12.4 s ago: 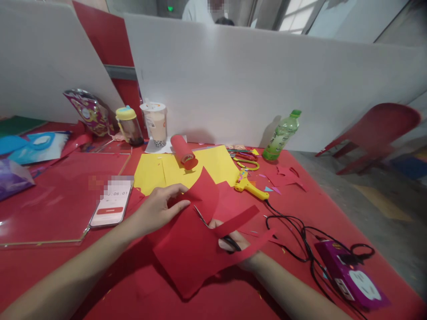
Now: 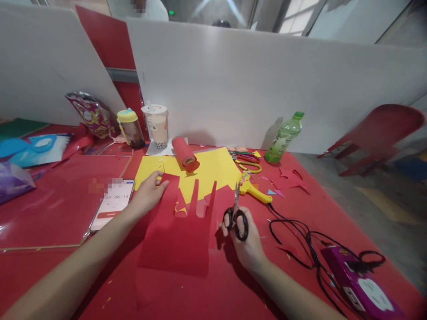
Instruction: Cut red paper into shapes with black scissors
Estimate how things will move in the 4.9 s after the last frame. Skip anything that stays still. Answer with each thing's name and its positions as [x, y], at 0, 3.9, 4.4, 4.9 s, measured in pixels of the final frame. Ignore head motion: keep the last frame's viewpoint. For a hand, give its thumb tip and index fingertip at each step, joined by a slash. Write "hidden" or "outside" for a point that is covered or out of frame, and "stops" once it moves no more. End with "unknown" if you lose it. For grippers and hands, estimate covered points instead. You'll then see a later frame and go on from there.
black-handled scissors: [236, 211] [225, 207] stops
large red paper sheet: [177, 236] [165, 215] stops

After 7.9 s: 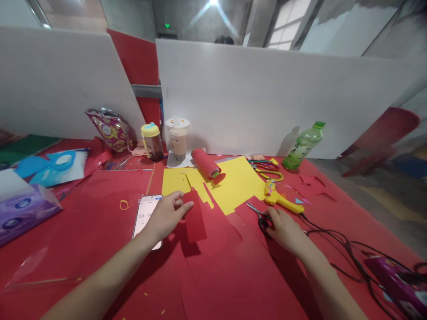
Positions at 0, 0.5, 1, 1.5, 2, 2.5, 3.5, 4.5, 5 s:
black-handled scissors: [262, 217] [263, 218] [222, 227] [223, 236] [226, 239] [224, 239] [223, 241] [219, 239] [220, 241]
small red paper rectangle: [194, 217] [193, 220] [205, 225] [209, 239] [212, 243] [213, 243] [210, 241] [193, 234] [189, 238]
left hand: [191, 202]/[185, 205] [190, 201]/[182, 211] [202, 203]/[193, 212] [206, 213]/[192, 220] [208, 215]/[194, 223] [209, 217]/[194, 224] [207, 214]/[193, 223] [200, 209]/[191, 219] [201, 212]/[195, 222]
right hand: [269, 225]/[265, 221] [269, 224]/[274, 224] [222, 233]/[222, 236] [220, 238]/[221, 245] [224, 243]/[224, 247] [223, 242]/[225, 248] [215, 244]/[225, 249] [218, 246]/[224, 250] [223, 250]/[223, 248]

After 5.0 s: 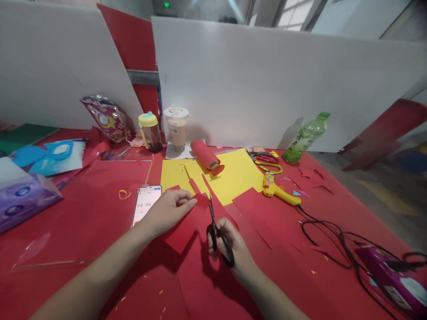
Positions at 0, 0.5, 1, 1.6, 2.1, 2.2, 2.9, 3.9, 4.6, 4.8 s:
small red paper rectangle: [185, 226] [181, 232] [179, 230] [179, 224] [179, 218] [179, 217] [179, 214] [185, 219] stops
left hand: [198, 201]/[192, 211] [198, 205]/[191, 215] [195, 206]/[188, 215] [191, 203]/[191, 205] [189, 201]/[188, 206] [188, 200]/[188, 205] [188, 197]/[191, 202] [193, 204]/[196, 208] stops
right hand: [218, 238]/[219, 236] [219, 241]/[219, 239] [218, 243]/[218, 241] [218, 245]/[219, 242] [216, 247]/[220, 242] [216, 247]/[219, 242] [212, 244]/[220, 242] [218, 240]/[219, 240] stops

